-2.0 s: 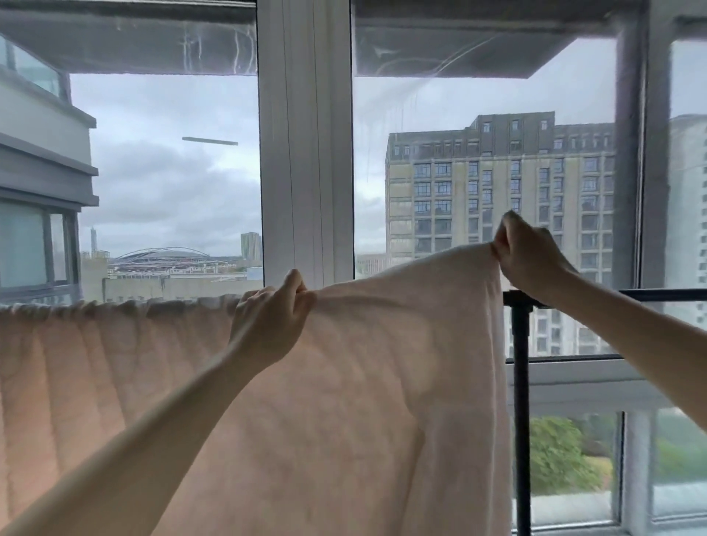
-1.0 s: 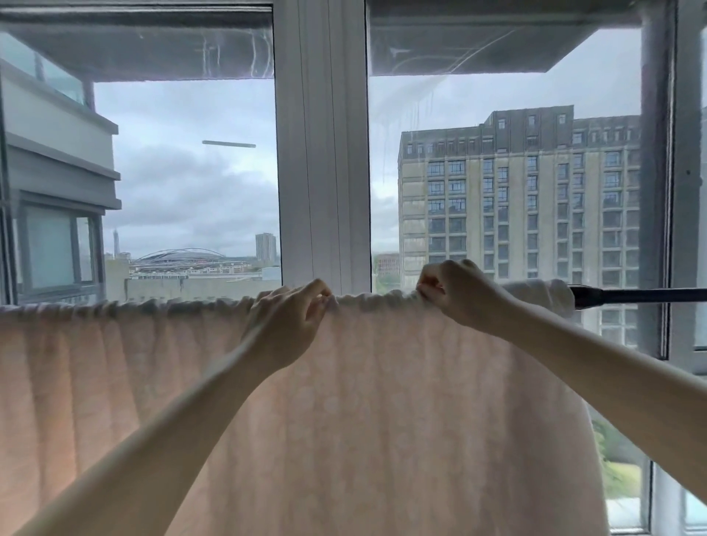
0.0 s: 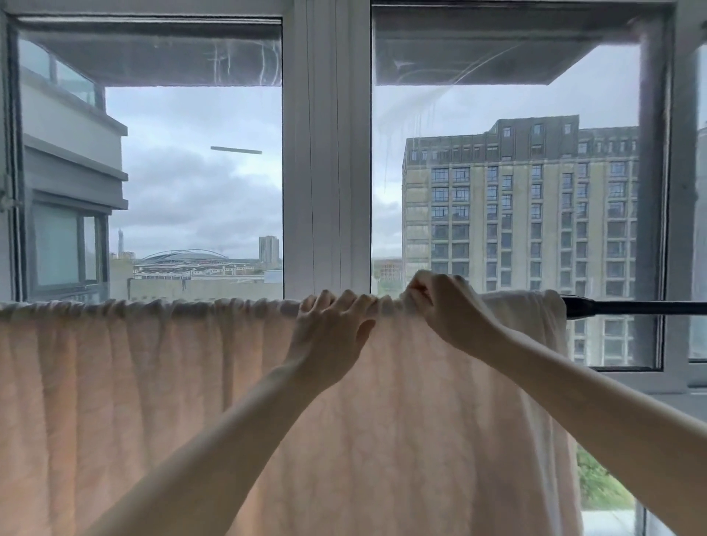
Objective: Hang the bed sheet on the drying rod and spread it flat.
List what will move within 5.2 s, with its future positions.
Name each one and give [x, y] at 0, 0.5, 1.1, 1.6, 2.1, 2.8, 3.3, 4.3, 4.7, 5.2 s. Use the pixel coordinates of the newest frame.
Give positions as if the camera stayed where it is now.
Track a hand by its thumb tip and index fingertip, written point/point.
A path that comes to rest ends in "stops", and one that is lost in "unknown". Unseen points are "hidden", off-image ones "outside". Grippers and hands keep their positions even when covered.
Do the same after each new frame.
pale pink bed sheet with navy trim: [309, 425] [297, 411] [283, 390] [346, 417] [346, 406] [380, 422] [321, 397] [320, 388] [333, 385] [414, 409]
left hand: [371, 317]/[371, 302] [301, 311]/[297, 316] [401, 310]/[388, 313] [369, 304]/[338, 324] [533, 356]/[525, 324] [525, 319]/[516, 311] [428, 306]/[442, 301] [471, 285]/[467, 312] [487, 276]/[473, 295] [459, 291]/[455, 296]
right hand: [409, 291]/[409, 299] [444, 302]/[448, 309] [438, 295]/[436, 308] [505, 300]/[489, 292] [546, 313]/[534, 289] [539, 302]/[538, 300] [480, 307]/[469, 299] [474, 281]/[509, 306] [490, 280]/[496, 297] [596, 231]/[605, 243]

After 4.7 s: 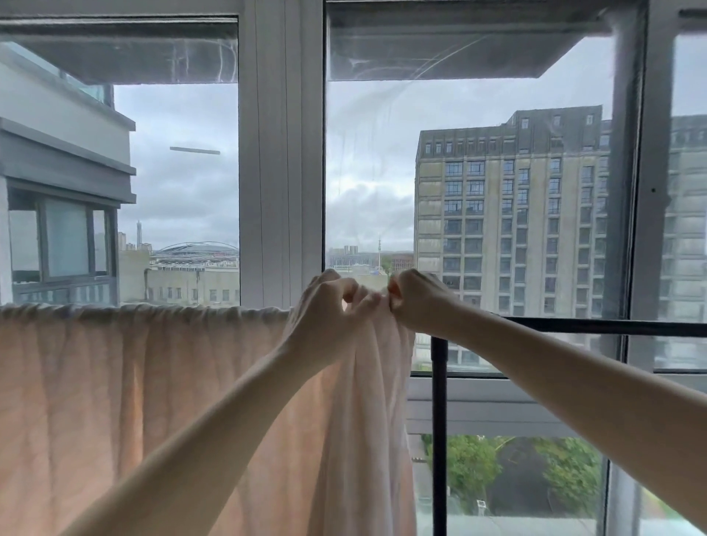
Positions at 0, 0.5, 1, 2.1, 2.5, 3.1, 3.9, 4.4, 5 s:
pale pink bed sheet with navy trim: [199, 398] [295, 422] [321, 417] [306, 435] [305, 424] [314, 428] [345, 408] [366, 412] [423, 428]
left hand: [373, 290]/[362, 308] [356, 302]/[357, 307] [378, 304]/[379, 308] [320, 296]/[320, 308] [307, 284]/[306, 299] [406, 316]/[409, 306] [379, 261]/[379, 267] [411, 296]/[418, 290] [493, 318]/[477, 315]
right hand: [391, 291]/[398, 309] [502, 243]/[512, 255] [499, 287]/[513, 300] [423, 298]/[417, 302] [442, 302]/[435, 299] [468, 289]/[465, 291] [527, 250]/[526, 259] [534, 293]/[532, 304] [576, 321]/[577, 313]

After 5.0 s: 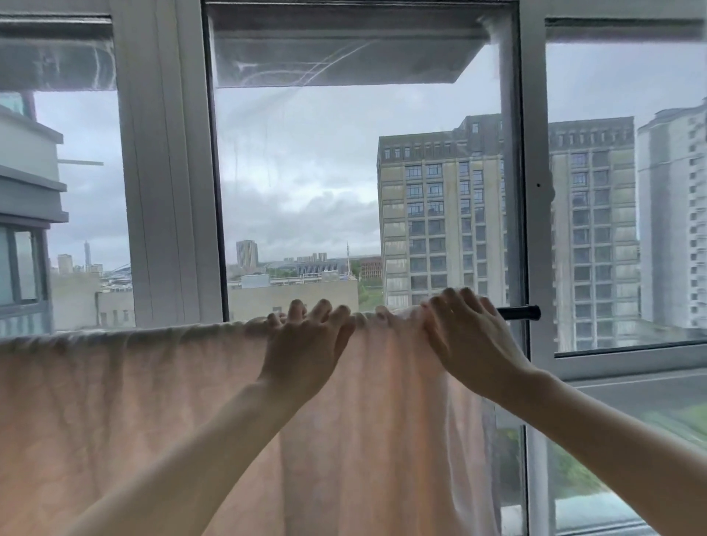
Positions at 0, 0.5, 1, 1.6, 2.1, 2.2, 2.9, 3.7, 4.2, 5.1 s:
pale pink bed sheet with navy trim: [265, 453] [282, 463] [317, 443] [321, 442] [374, 483] [404, 504] [449, 490] outside outside outside
left hand: [349, 325]/[341, 322] [333, 292]/[333, 310] [347, 295]/[343, 315] [386, 306]/[374, 316] [427, 323]/[430, 317] [464, 331]/[456, 328] [508, 351]/[514, 371] [481, 479]/[460, 461] [496, 500]/outside [467, 530]/[455, 516]
right hand: [426, 321]/[432, 312] [451, 269]/[452, 281] [472, 301]/[474, 308] [476, 297]/[483, 305] [520, 301]/[505, 309] [525, 326]/[508, 326] [517, 344]/[506, 344] [504, 458]/[493, 454] [487, 480]/[486, 501] [459, 504]/[472, 509]

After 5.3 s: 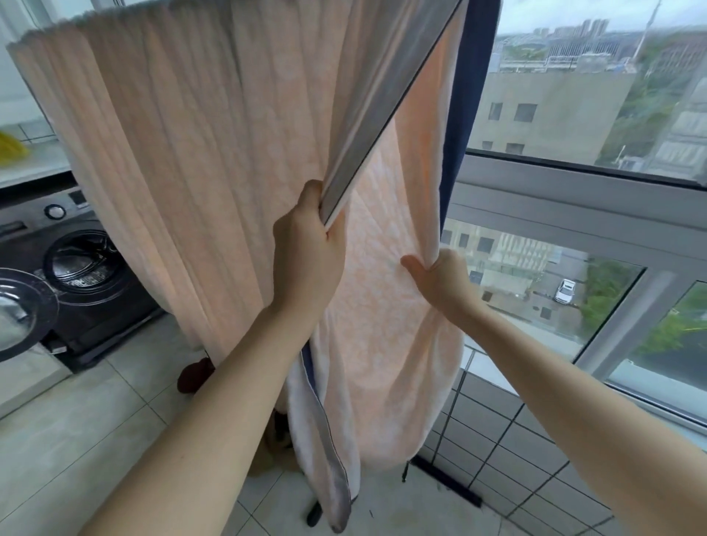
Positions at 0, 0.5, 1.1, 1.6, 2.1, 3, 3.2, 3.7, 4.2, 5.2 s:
pale pink bed sheet with navy trim: [237, 221] [251, 216] [266, 236] [274, 246] [274, 242] [244, 189] [240, 167] [235, 143] [208, 116] [203, 118]
left hand: [342, 199]/[336, 206] [367, 255]/[360, 253] [363, 363]/[330, 333] [396, 392]/[363, 403] [374, 420]/[364, 420] [500, 86]/[449, 32] [491, 54]/[458, 4] outside outside outside
right hand: [404, 257]/[414, 275] [397, 239]/[400, 261] [403, 337]/[430, 294] [416, 360]/[410, 370] [420, 371]/[426, 377] [495, 88]/[492, 79] [492, 62]/[497, 70] [539, 21]/[543, 29] outside outside

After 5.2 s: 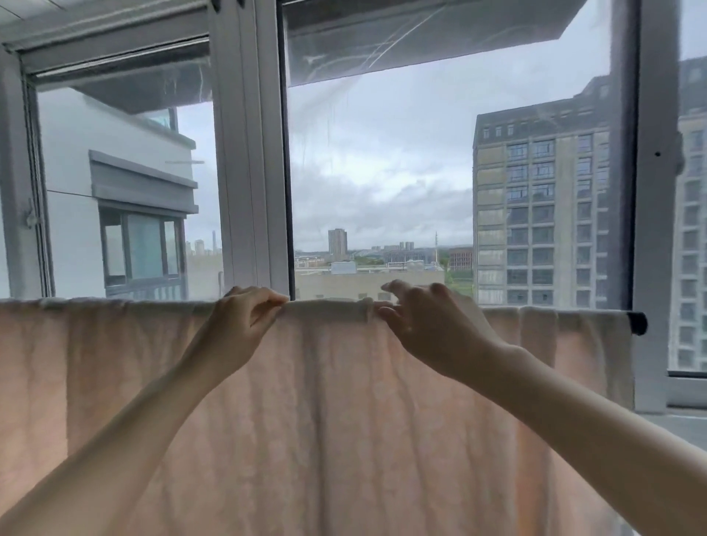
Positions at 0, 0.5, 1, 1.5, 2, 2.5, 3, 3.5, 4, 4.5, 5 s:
pale pink bed sheet with navy trim: [298, 420] [283, 422] [304, 424] [313, 426] [309, 431] [313, 433] [297, 431] [247, 409] [196, 402] [187, 401] [164, 397]
left hand: [279, 307]/[287, 303] [298, 276]/[301, 281] [371, 291]/[370, 295] [378, 298]/[380, 309] [378, 300]/[383, 305] [382, 298]/[386, 303] [316, 295]/[324, 297] [203, 300]/[213, 300] [216, 278]/[219, 284] [154, 299]/[162, 306] [183, 294]/[188, 296]
right hand: [375, 301]/[379, 287] [443, 275]/[440, 278] [490, 305]/[488, 304] [447, 294]/[445, 294] [470, 288]/[479, 302] [444, 279]/[445, 281] [392, 293]/[381, 281] [284, 303]/[295, 301] [241, 281]/[251, 295] [202, 299]/[224, 293] [186, 305]/[207, 304]

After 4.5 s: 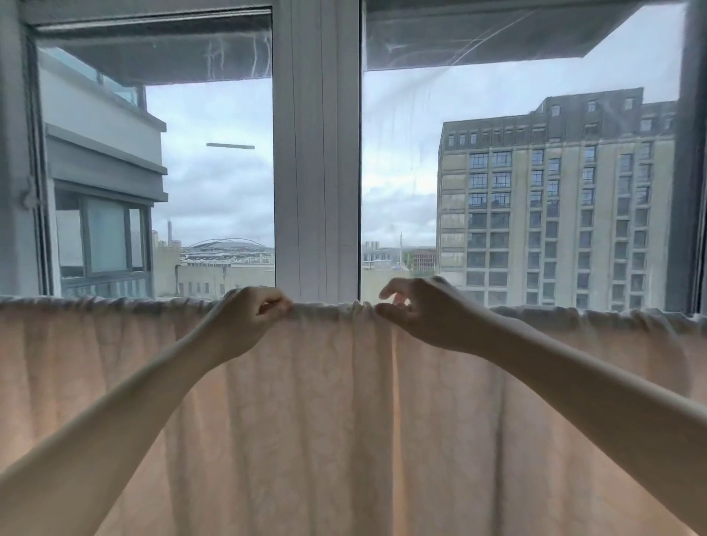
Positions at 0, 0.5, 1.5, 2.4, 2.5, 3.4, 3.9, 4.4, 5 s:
pale pink bed sheet with navy trim: [353, 420] [334, 418] [317, 408] [179, 417] [178, 431] [193, 418] [216, 414] [210, 405] [96, 411]
left hand: [289, 302]/[292, 310] [336, 298]/[342, 299] [302, 301]/[310, 302] [160, 283]/[162, 284] [164, 308]/[168, 306] [153, 291]/[163, 289] [210, 298]/[217, 301] [212, 304]/[222, 299] [51, 304]/[64, 300]
right hand: [373, 304]/[378, 297] [350, 310]/[358, 308] [313, 309]/[322, 299] [247, 271]/[248, 272] [246, 305]/[250, 309] [272, 277]/[275, 277] [304, 295]/[304, 294] [271, 297]/[275, 298] [115, 305]/[147, 292]

